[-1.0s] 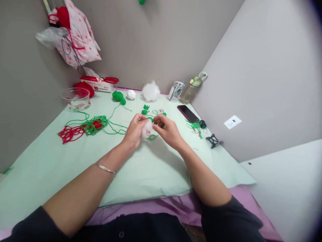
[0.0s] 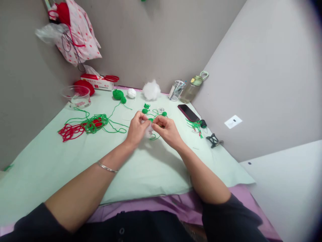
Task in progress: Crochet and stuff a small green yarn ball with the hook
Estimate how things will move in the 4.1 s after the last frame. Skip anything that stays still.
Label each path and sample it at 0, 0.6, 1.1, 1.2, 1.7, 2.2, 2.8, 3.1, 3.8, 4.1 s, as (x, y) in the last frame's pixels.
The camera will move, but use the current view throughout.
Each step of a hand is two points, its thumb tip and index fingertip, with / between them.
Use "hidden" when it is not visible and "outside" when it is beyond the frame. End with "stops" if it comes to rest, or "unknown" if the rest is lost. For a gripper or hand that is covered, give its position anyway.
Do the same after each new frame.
small green crochet piece with white stuffing: (149, 126) (149, 127) (155, 123) (155, 123) (151, 124) (151, 123) (149, 125) (152, 125) (149, 126) (150, 126)
right hand: (152, 125)/(155, 128) (152, 127)/(154, 129) (157, 120)/(159, 122) (157, 120)/(158, 123) (152, 122)/(156, 127) (155, 123)/(156, 125) (153, 127)/(154, 128) (155, 121)/(158, 126) (152, 127)/(155, 128) (154, 124)/(156, 126)

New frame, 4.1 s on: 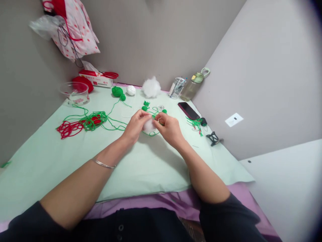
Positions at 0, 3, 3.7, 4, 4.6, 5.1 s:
left hand: (151, 115)/(149, 117) (204, 157)/(219, 162) (149, 115)/(147, 113) (151, 121)/(147, 115) (147, 119)/(149, 115) (150, 121)/(149, 116)
right hand: (154, 122)/(156, 123) (151, 119)/(154, 122) (153, 118)/(152, 120) (152, 119)/(151, 122) (149, 122)/(150, 127) (150, 121)/(153, 127)

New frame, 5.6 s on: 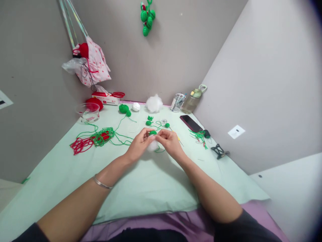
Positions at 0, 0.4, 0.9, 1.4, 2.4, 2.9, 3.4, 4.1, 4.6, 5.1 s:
left hand: (156, 136)/(155, 132) (151, 136)/(150, 134) (156, 135)/(155, 135) (153, 135)/(149, 136) (156, 134)/(158, 136) (156, 135)/(154, 137) (157, 141)/(149, 139) (152, 140)/(148, 137) (155, 141)/(150, 138) (158, 142)/(153, 140)
right hand: (154, 135)/(159, 140) (152, 143)/(154, 146) (155, 137)/(159, 142) (152, 143)/(153, 147) (156, 138)/(162, 142) (155, 134)/(164, 142) (155, 139)/(158, 145) (153, 145)/(154, 144) (152, 142)/(157, 144) (154, 138)/(159, 143)

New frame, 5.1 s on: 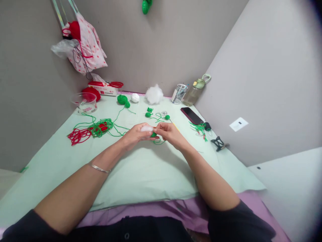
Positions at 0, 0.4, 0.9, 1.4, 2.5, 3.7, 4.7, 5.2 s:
left hand: (157, 133)/(152, 132) (152, 133)/(149, 128) (155, 129)/(150, 129) (153, 133)/(148, 130) (155, 130)/(154, 127) (154, 125)/(149, 125) (150, 120)/(148, 125) (151, 127)/(148, 124)
right hand: (153, 129)/(159, 134) (148, 132)/(152, 138) (155, 128)/(159, 134) (155, 131)/(155, 135) (154, 131)/(157, 134) (153, 128)/(155, 133) (154, 127)/(156, 133) (149, 129)/(154, 134)

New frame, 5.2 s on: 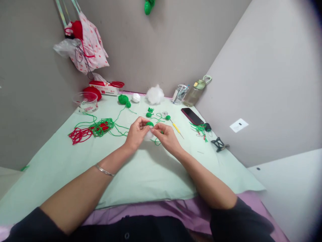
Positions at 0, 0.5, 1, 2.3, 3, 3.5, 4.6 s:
small green crochet piece with white stuffing: (149, 130) (151, 131) (149, 131) (144, 126) (148, 129) stops
yellow crochet hook: (177, 128) (177, 128) (177, 128) hidden hidden (171, 123) (165, 141)
left hand: (153, 127)/(149, 124) (156, 128)/(154, 124) (153, 127)/(146, 125) (147, 121)/(145, 117) (152, 125)/(147, 121) (150, 126)/(145, 122) (152, 128)/(149, 123)
right hand: (151, 129)/(155, 135) (153, 131)/(157, 136) (151, 128)/(154, 135) (172, 120)/(170, 118) (176, 126)/(178, 122) (171, 120)/(166, 119) (152, 130)/(152, 133)

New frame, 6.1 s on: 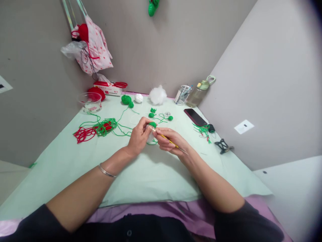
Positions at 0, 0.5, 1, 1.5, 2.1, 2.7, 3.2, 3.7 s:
small green crochet piece with white stuffing: (151, 130) (145, 125) (147, 127) (151, 134) (155, 130) (153, 131) (148, 126) (151, 131)
yellow crochet hook: (169, 141) hidden hidden hidden hidden (182, 143) (178, 140) (175, 138)
left hand: (153, 124)/(152, 124) (147, 119)/(145, 120) (149, 121)/(147, 123) (153, 128)/(149, 126) (153, 121)/(151, 124) (157, 126)/(157, 123) (150, 122)/(149, 118) (155, 128)/(155, 122)
right hand: (155, 132)/(154, 138) (171, 129)/(170, 132) (157, 127)/(158, 132) (153, 134)/(156, 139) (155, 128)/(158, 137) (153, 127)/(157, 139) (176, 138)/(171, 137) (167, 124)/(167, 132)

